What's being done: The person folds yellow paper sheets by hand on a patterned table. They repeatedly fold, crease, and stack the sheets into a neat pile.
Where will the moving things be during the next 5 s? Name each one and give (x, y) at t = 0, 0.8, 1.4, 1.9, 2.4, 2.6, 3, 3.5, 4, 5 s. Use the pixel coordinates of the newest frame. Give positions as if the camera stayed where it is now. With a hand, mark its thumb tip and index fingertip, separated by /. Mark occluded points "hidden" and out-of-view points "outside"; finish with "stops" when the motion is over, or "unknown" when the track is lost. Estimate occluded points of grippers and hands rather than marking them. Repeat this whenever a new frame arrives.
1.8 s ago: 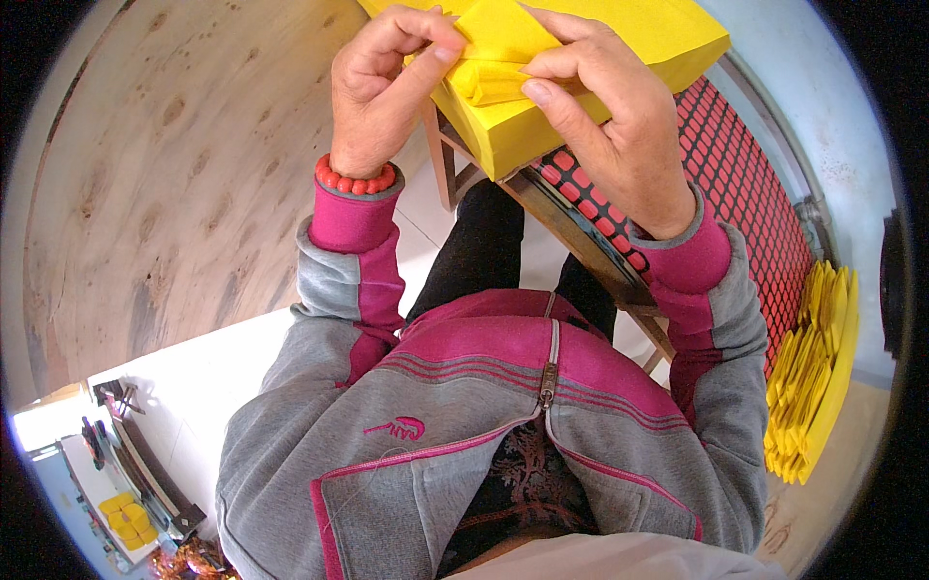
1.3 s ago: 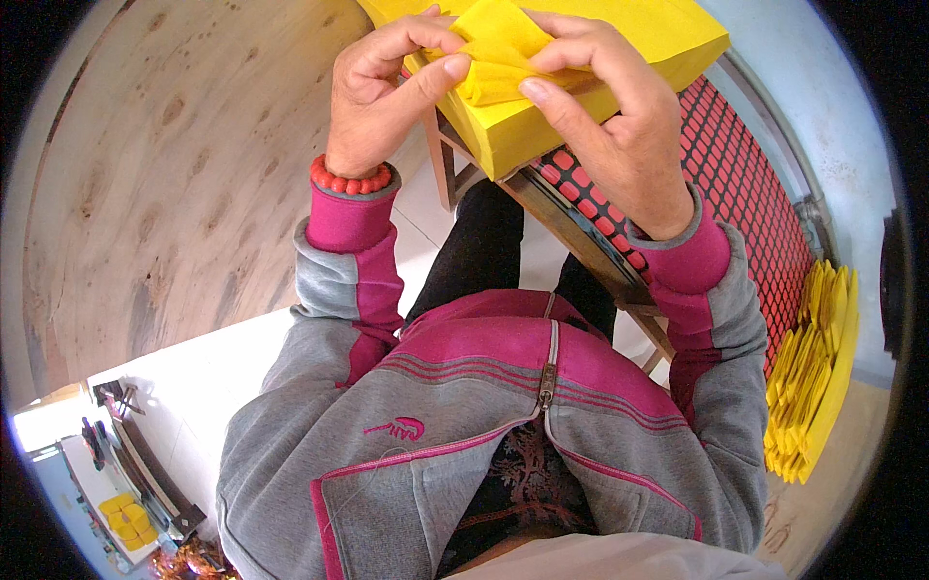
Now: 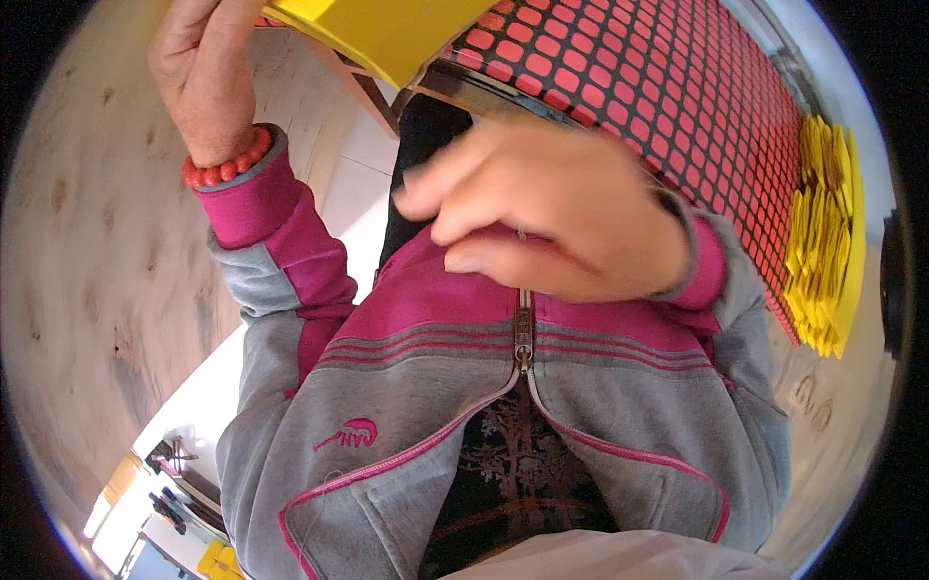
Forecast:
left hand: outside outside outside outside outside outside outside outside (274, 10)/outside outside
right hand: (476, 243)/(469, 228) (545, 116)/(553, 99) outside outside outside outside outside outside outside outside

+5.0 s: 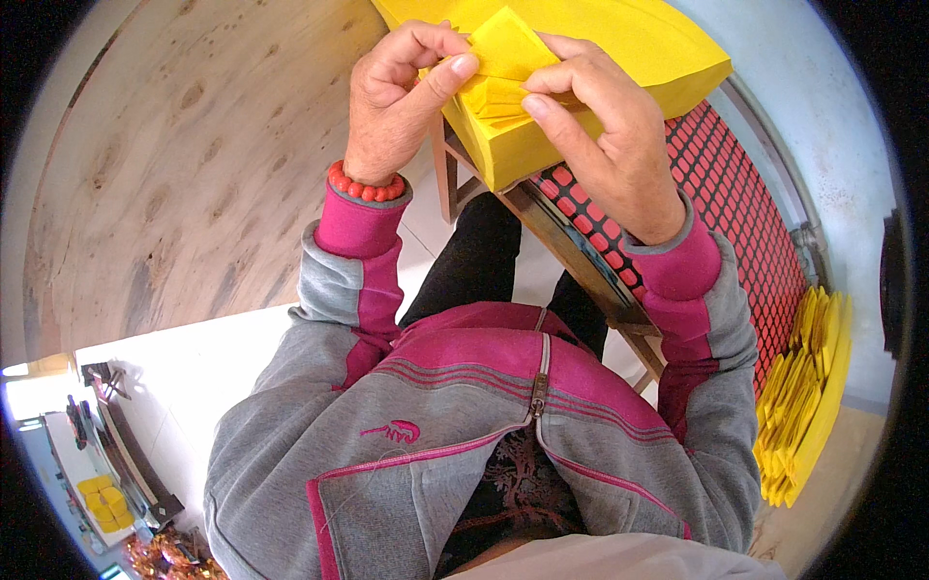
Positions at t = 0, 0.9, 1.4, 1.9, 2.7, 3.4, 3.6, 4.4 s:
bunch of yellow paper sheets: (508, 52) hidden hidden (532, 50) (521, 55) (513, 52) stops
left hand: (465, 66)/(465, 51) (443, 71)/(465, 67) (422, 47)/(449, 39) (441, 69)/(477, 69) (446, 76)/(488, 74) (470, 66)/(465, 52) (464, 64)/(465, 50) (452, 62)/(448, 50)
right hand: (533, 103)/(537, 90) (602, 231)/(601, 204) (585, 240)/(597, 227) (552, 300)/(558, 283) (543, 109)/(543, 91) (535, 111)/(553, 83) (537, 107)/(543, 90) (545, 110)/(562, 86)

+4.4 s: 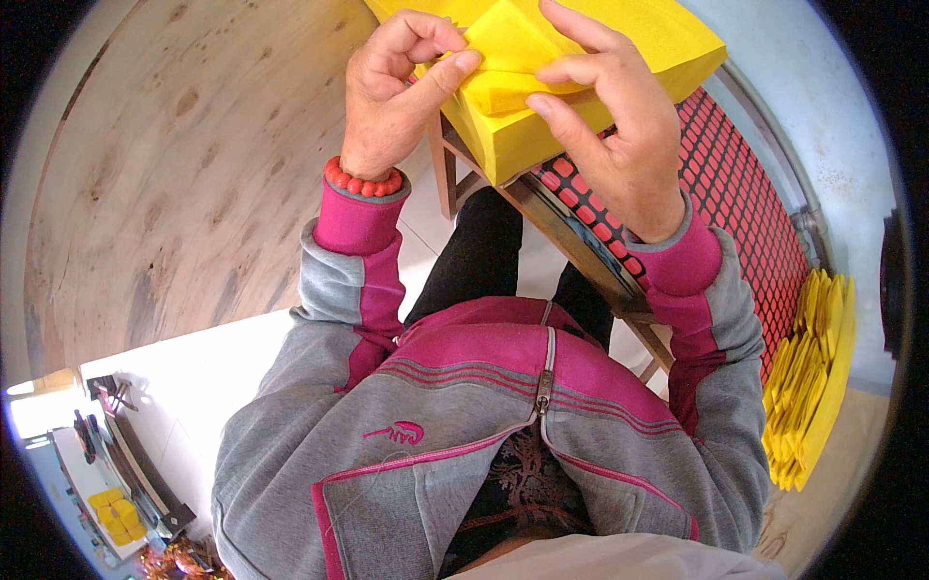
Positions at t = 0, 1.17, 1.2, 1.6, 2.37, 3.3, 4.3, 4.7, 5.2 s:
left hand: (448, 57)/(443, 45) (447, 56)/(447, 46) (447, 58)/(448, 47) (456, 79)/(471, 67) (428, 82)/(453, 67) (454, 61)/(452, 55) (439, 70)/(443, 65) (444, 41)/(440, 35) (475, 24)/(463, 26)
right hand: (545, 101)/(561, 77) (538, 102)/(547, 77) (538, 104)/(546, 80) (538, 100)/(547, 82) (539, 99)/(545, 84) (536, 104)/(544, 81) (552, 84)/(564, 71) (550, 363)/(573, 349) (593, 374)/(590, 357)

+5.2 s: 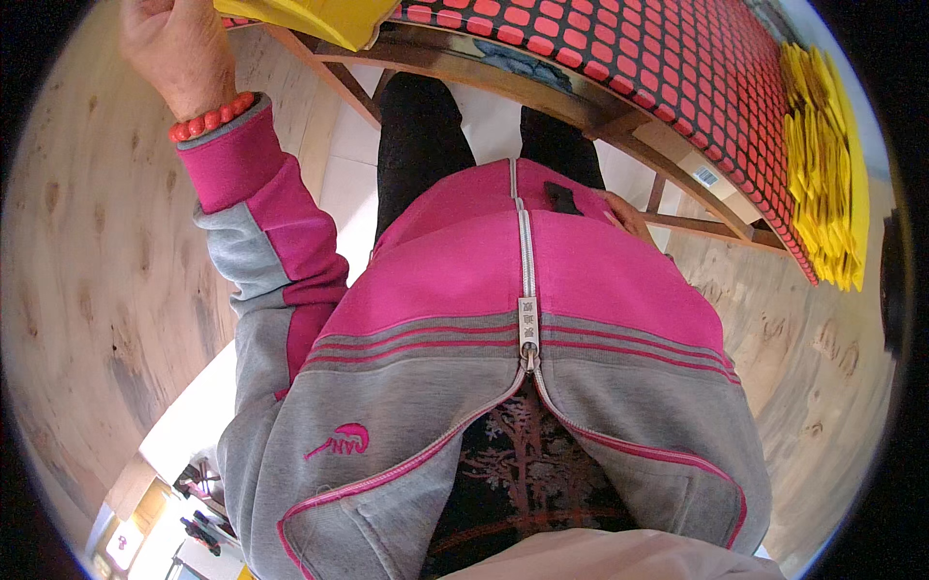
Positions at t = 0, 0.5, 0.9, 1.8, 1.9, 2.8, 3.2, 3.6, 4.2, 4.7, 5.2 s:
right hand: (596, 212)/(585, 195) (537, 94)/(537, 84) (522, 75)/(531, 50) (479, 44)/(469, 10) outside outside outside outside outside outside outside

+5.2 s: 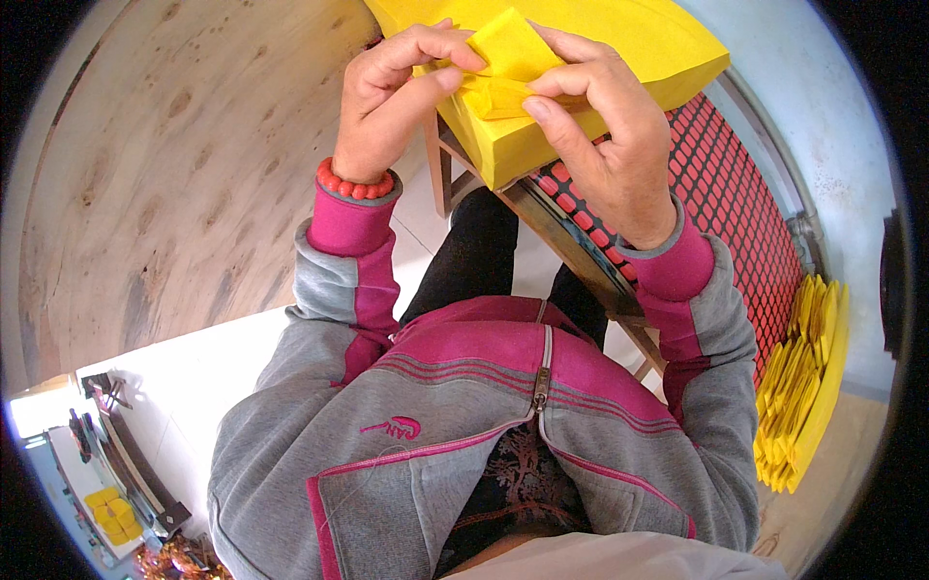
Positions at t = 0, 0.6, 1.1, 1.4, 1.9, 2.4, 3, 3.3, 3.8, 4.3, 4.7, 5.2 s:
left hand: (457, 76)/(467, 67) (450, 62)/(439, 45) (460, 68)/(473, 70) (456, 84)/(469, 72) (477, 76)/(477, 75) (456, 60)/(455, 58) (455, 57)/(454, 55) (465, 59)/(464, 56) (453, 63)/(453, 61) (463, 79)/(476, 60) (457, 58)/(455, 47) (453, 61)/(450, 53)

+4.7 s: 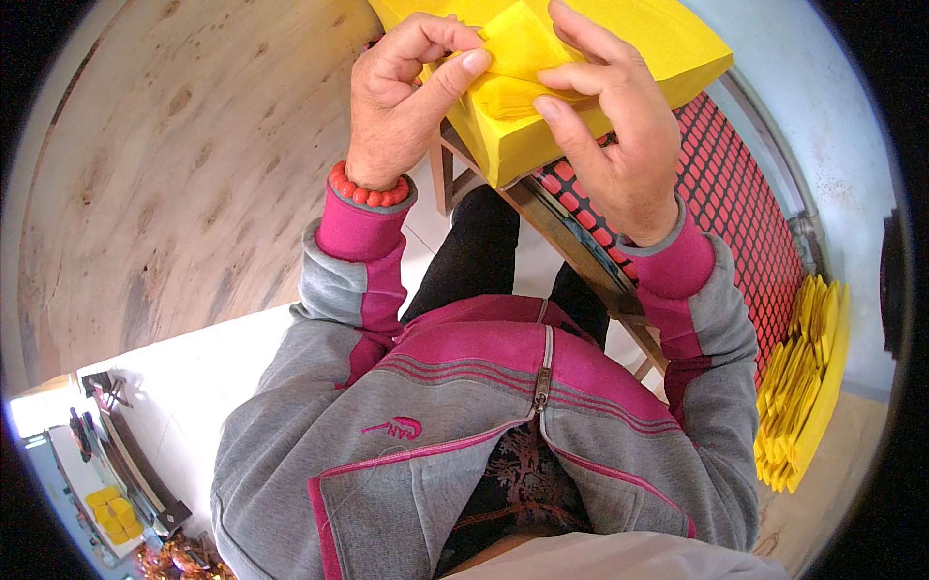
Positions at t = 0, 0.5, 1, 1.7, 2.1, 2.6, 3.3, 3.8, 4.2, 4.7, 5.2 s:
left hand: (461, 55)/(458, 45) (456, 59)/(453, 50) (474, 60)/(476, 48) (469, 83)/(475, 63) (467, 67)/(467, 50) (429, 38)/(427, 18) (461, 46)/(454, 36) (468, 73)/(493, 76) (464, 78)/(494, 85) (461, 80)/(496, 83) (449, 90)/(494, 78)
right hand: (545, 100)/(561, 80) (545, 100)/(553, 82) (544, 101)/(553, 86) (543, 98)/(555, 84) (559, 80)/(570, 58) (537, 315)/(535, 301) (588, 230)/(606, 216) (558, 326)/(566, 310) (548, 135)/(551, 98) (543, 119)/(539, 99) (536, 111)/(546, 94)

